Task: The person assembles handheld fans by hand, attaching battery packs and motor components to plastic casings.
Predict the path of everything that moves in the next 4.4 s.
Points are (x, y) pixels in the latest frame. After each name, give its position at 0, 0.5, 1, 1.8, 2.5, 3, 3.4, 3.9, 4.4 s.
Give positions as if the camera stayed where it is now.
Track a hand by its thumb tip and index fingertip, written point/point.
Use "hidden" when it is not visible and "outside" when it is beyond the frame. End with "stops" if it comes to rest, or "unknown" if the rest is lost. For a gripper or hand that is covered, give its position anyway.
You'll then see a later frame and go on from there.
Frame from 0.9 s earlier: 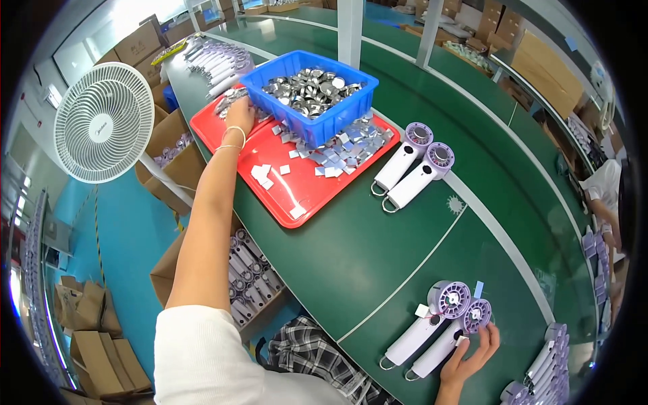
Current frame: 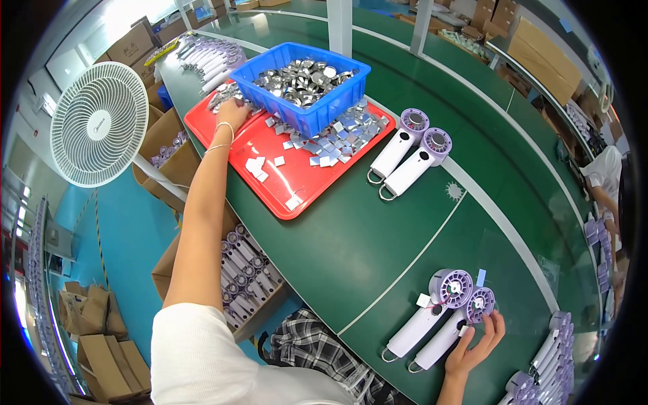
small round finned metal heat sink: hidden hidden hidden hidden hidden hidden hidden (171, 142) (241, 183)
left hand: (246, 107)/(239, 105) (248, 109)/(241, 105) (245, 109)/(240, 106) (231, 111)/(224, 110) (234, 114)/(226, 113) (227, 116)/(220, 116) (211, 128)/(203, 124) (172, 145)/(170, 144) (227, 194)/(231, 170)
right hand: (472, 328)/(485, 314) (472, 327)/(485, 313) (473, 327)/(485, 312) (449, 346)/(469, 332) (450, 342)/(468, 331) (461, 347)/(475, 333) (455, 362)/(470, 349) (437, 376)/(452, 366) (444, 375)/(461, 360)

